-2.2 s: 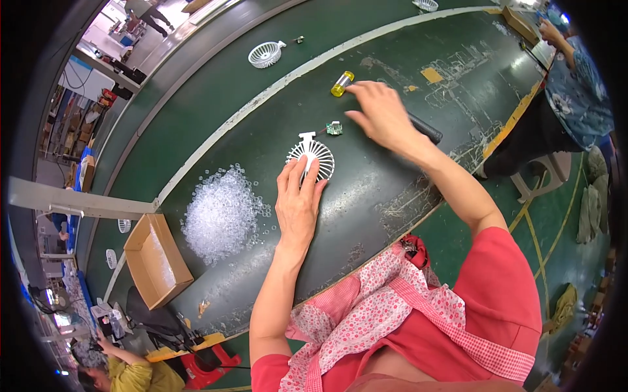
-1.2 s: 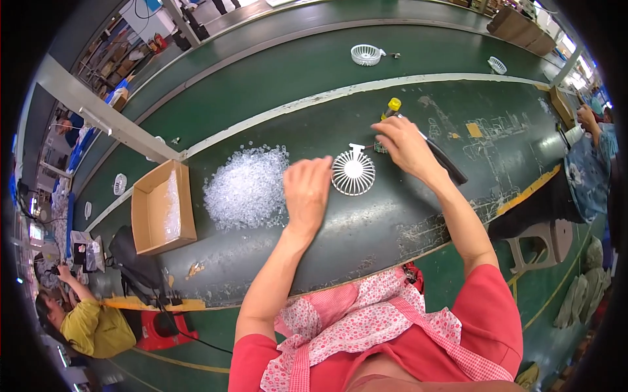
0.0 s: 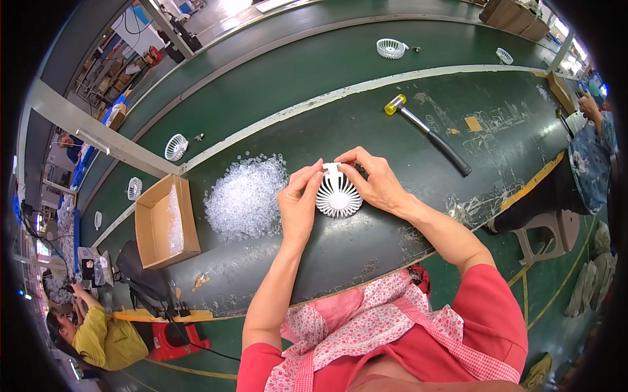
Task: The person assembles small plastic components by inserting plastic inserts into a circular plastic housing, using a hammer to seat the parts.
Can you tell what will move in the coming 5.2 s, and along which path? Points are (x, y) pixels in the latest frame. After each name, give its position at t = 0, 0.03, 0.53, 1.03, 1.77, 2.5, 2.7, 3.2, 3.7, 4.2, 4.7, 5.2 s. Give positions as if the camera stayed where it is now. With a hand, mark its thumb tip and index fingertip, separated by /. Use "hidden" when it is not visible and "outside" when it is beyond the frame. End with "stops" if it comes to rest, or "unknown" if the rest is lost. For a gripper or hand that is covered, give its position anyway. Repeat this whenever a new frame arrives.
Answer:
white round fan housing with wired circuit board: (339, 193) (339, 193) (340, 191) (338, 194) (338, 196) (337, 196) (341, 203) (353, 209) (366, 198) (371, 195) (372, 204) (340, 188)
left hand: (319, 175)/(321, 164) (321, 176)/(322, 164) (330, 182)/(326, 164) (319, 176)/(319, 171) (337, 187)/(331, 176) (330, 182)/(327, 175) (317, 174)/(325, 170) (327, 181)/(328, 173) (334, 183)/(338, 174) (330, 180)/(332, 173) (339, 193)/(342, 185) (332, 186)/(330, 172)
right hand: (342, 169)/(340, 161) (342, 168)/(341, 161) (344, 166)/(343, 160) (342, 168)/(339, 163) (341, 179)/(340, 173) (342, 176)/(339, 171) (342, 166)/(333, 168) (341, 173)/(330, 179) (345, 178)/(336, 187) (344, 178)/(335, 191) (347, 181)/(335, 192) (348, 176)/(345, 168)

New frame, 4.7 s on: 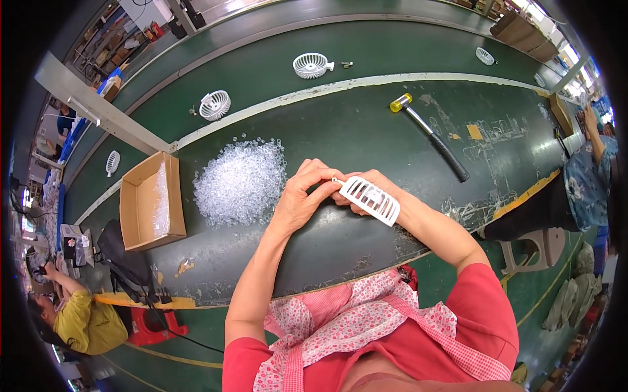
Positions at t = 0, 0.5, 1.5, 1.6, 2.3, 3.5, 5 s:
white round fan housing with wired circuit board: (370, 200) (346, 181) (343, 173) (343, 175) (340, 174) (336, 176) (340, 168)
left hand: (338, 186)/(342, 178) (333, 178)/(331, 163) (331, 178)/(328, 169) (332, 179)/(329, 170) (330, 178)/(327, 168) (327, 175)/(326, 166) (325, 170)/(315, 150)
right hand: (347, 174)/(334, 184) (351, 169)/(349, 161) (346, 175)/(347, 164) (346, 178)/(347, 167) (344, 176)/(347, 169) (344, 174)/(343, 166) (347, 169)/(350, 163)

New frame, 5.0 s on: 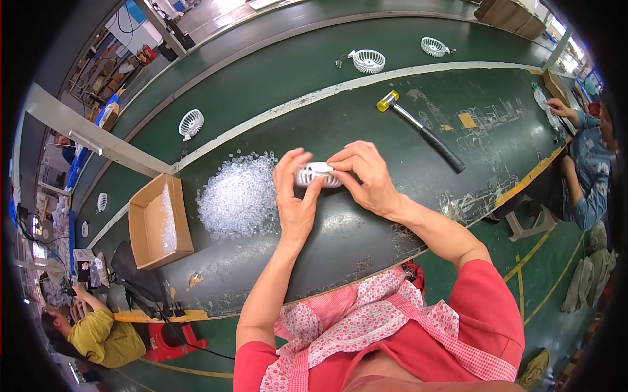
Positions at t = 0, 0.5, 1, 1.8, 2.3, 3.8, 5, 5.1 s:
white round fan housing with wired circuit board: (319, 175) (302, 168) (289, 169) (279, 70) (419, 52) stops
white round fan housing with wired circuit board: (191, 123) (191, 123) (191, 123) (191, 123) (220, 108) (290, 171) (348, 170) (345, 169)
left hand: (316, 177)/(303, 159) (293, 165)/(295, 150) (293, 166)/(287, 149) (313, 166)/(312, 153) (330, 158)/(327, 145) (322, 181)/(323, 174) (345, 194)/(340, 174) (346, 192)/(343, 172)
right hand: (336, 174)/(338, 168) (329, 191)/(323, 168) (337, 181)/(325, 163) (321, 70)/(318, 65) (273, 89)/(270, 88) (338, 180)/(339, 175) (395, 137)/(398, 118) (419, 130)/(425, 115)

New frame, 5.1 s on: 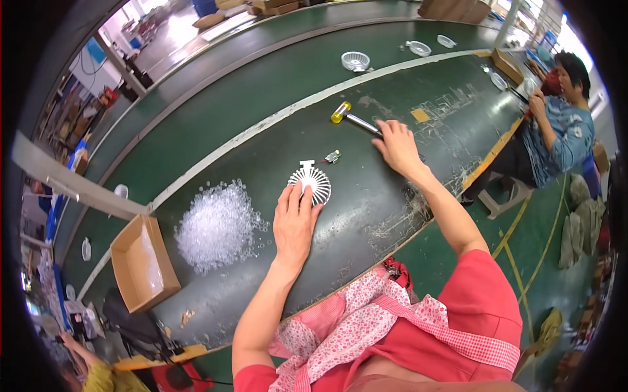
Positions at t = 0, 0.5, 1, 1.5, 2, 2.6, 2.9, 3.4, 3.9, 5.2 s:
yellow-headed hammer with black handle: (379, 132) (362, 162) (371, 147) stops
white round fan housing with wired circuit board: (309, 185) (310, 190) (310, 190) (311, 190) (309, 191) (292, 214) (296, 216) (299, 212) (298, 215) (280, 191)
left hand: (316, 207)/(309, 188) (319, 209)/(310, 190) (282, 201)/(276, 192) (278, 215)/(273, 214) (279, 193)/(273, 192) (265, 193)/(269, 186) (273, 193)/(276, 186) (282, 199)/(279, 191) (290, 203)/(283, 193) (294, 209)/(289, 204)
right hand: (374, 136)/(377, 121) (367, 169)/(359, 154) (371, 149)/(365, 138) (323, 162)/(315, 159) (320, 158)/(318, 156) (297, 187)/(295, 179) (298, 190)/(296, 182) (299, 189)/(297, 182) (299, 196)/(295, 187) (304, 204)/(302, 198)

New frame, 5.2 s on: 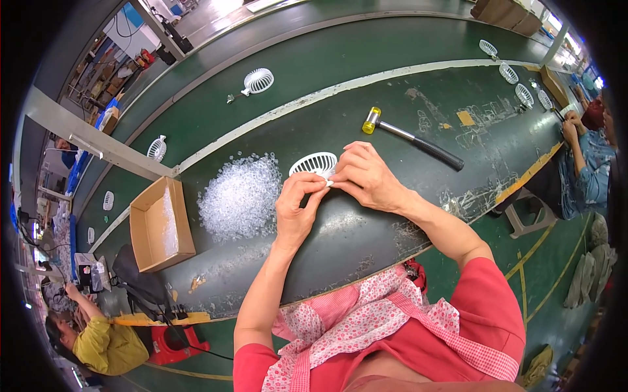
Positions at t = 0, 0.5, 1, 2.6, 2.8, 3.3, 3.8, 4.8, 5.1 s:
white round fan housing with wired circuit board: (315, 170) (318, 185) (322, 186) (325, 160) (303, 74) (359, 51) stops
white round fan housing with wired circuit board: (157, 149) (157, 149) (157, 149) (157, 149) (157, 149) (209, 111) (204, 159) (300, 169) (299, 164)
left hand: (326, 190)/(322, 184) (320, 184)/(314, 176) (320, 183)/(315, 174) (315, 171)/(297, 156) (345, 177)/(335, 160) (355, 175)/(347, 157) (332, 171)/(297, 146) (323, 186)/(325, 172) (321, 180)/(323, 169)
right hand: (337, 187)/(336, 180) (336, 180)/(336, 171) (338, 176)/(340, 169) (341, 142)/(343, 137) (314, 66)/(316, 62) (252, 104)/(247, 95) (305, 125)/(305, 121) (340, 178)/(340, 169) (336, 183)/(339, 177)

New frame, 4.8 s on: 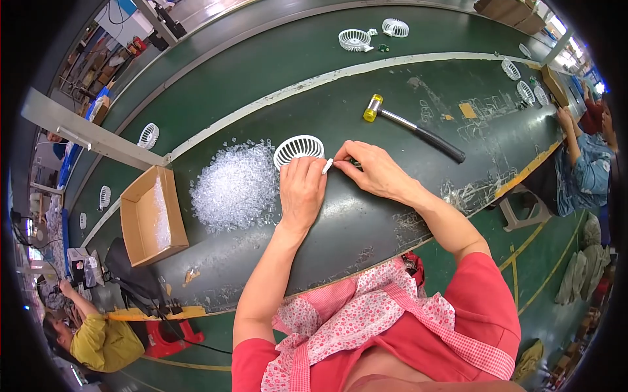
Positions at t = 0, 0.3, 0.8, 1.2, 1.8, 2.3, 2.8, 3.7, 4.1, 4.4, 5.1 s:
yellow-headed hammer with black handle: (415, 128) (415, 128) (415, 128) (415, 128) (415, 128) (416, 128) (390, 147) (415, 121) stops
white round fan housing with wired circuit board: (299, 157) (300, 151) (334, 161) (353, 176) (339, 159) (339, 162) (340, 162) (324, 183) (314, 176) (316, 187) (319, 186)
left hand: (322, 174)/(325, 160) (320, 168)/(323, 157) (315, 169)/(304, 169) (315, 165)/(312, 154) (347, 182)/(339, 157) (347, 182)/(340, 158) (351, 181)/(343, 158) (281, 142)/(278, 140) (290, 154)/(286, 151) (291, 154)/(297, 153) (304, 161)/(305, 151)
right hand: (340, 167)/(341, 157) (336, 172)/(339, 166) (329, 172)/(323, 166) (334, 155)/(334, 152) (354, 140)/(353, 134) (392, 130)/(390, 112) (380, 142)/(374, 129) (351, 139)/(347, 136) (331, 144)/(329, 136) (328, 158)/(326, 149) (327, 158)/(325, 149)

